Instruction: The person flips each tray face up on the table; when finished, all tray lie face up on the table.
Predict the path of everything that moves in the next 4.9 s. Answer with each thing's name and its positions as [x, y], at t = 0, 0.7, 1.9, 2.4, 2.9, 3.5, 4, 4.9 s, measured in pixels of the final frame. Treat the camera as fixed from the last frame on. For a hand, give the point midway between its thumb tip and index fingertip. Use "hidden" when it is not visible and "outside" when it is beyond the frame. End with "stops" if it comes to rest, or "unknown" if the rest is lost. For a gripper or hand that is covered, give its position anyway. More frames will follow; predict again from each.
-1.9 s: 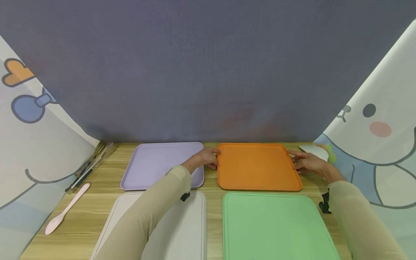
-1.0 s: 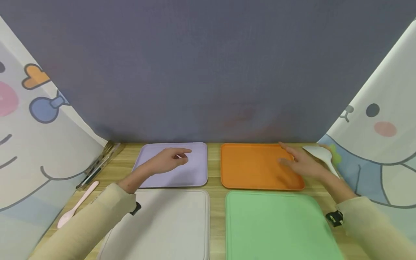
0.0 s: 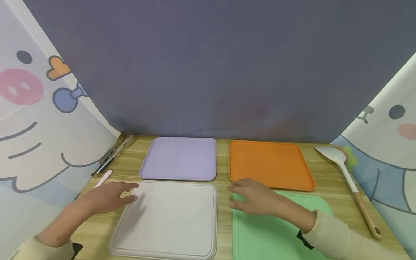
white tray: [169, 217] [169, 217] [169, 217] [169, 217] [167, 216] [167, 216] [164, 216] [152, 213]
left hand: [132, 196] [128, 185] [126, 193] [129, 195] [129, 194] [125, 194] [119, 193] [111, 178]
right hand: [229, 200] [216, 200] [217, 200] [218, 200] [211, 204] [211, 205] [209, 206] [203, 208]

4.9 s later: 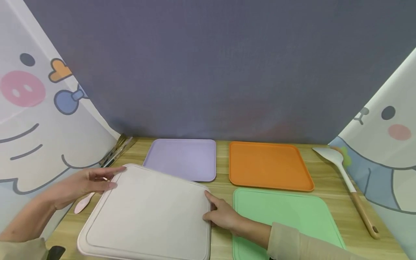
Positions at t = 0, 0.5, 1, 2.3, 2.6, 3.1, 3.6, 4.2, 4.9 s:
white tray: [152, 213] [151, 212] [167, 210] [217, 210] [218, 211] [214, 209] [198, 195] [183, 195] [167, 207]
left hand: [112, 179] [118, 172] [144, 151] [173, 128] [150, 170] [152, 206] [141, 190] [123, 182] [112, 187]
right hand: [203, 209] [203, 208] [192, 188] [231, 165] [240, 164] [243, 166] [244, 162] [238, 179] [223, 200]

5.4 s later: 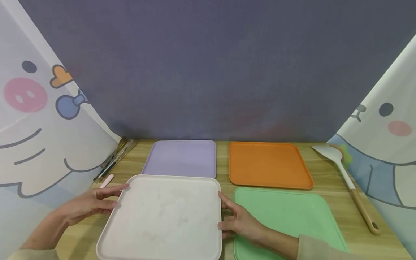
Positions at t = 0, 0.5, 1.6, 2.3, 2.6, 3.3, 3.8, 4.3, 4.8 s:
right hand: [217, 212] [213, 217] [213, 217] [211, 218] [209, 219] [209, 219] [208, 218] [211, 216] [276, 196]

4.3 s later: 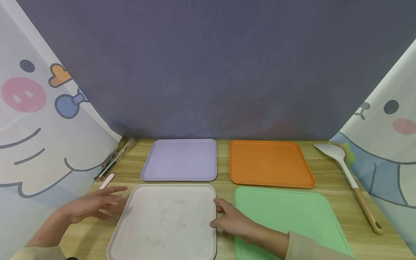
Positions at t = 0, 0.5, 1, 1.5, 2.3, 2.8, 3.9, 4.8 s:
green tray: [290, 224] [290, 224] [290, 224] [290, 224] [288, 221] [283, 219] [276, 218] [295, 223]
left hand: [119, 195] [180, 178] [234, 198] [233, 197] [238, 199] [234, 193] [240, 191] [270, 159]
right hand: [212, 216] [278, 196] [337, 209] [338, 211] [336, 206] [334, 206] [324, 213] [305, 185]

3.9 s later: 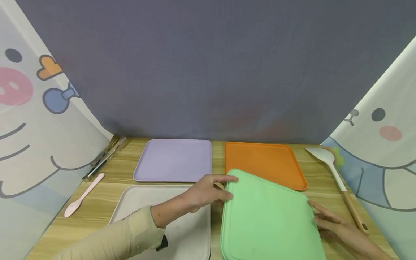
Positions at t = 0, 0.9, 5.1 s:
green tray: [271, 220] [294, 224] [285, 227]
left hand: [237, 192] [269, 161] [230, 214]
right hand: [316, 214] [302, 186] [345, 227]

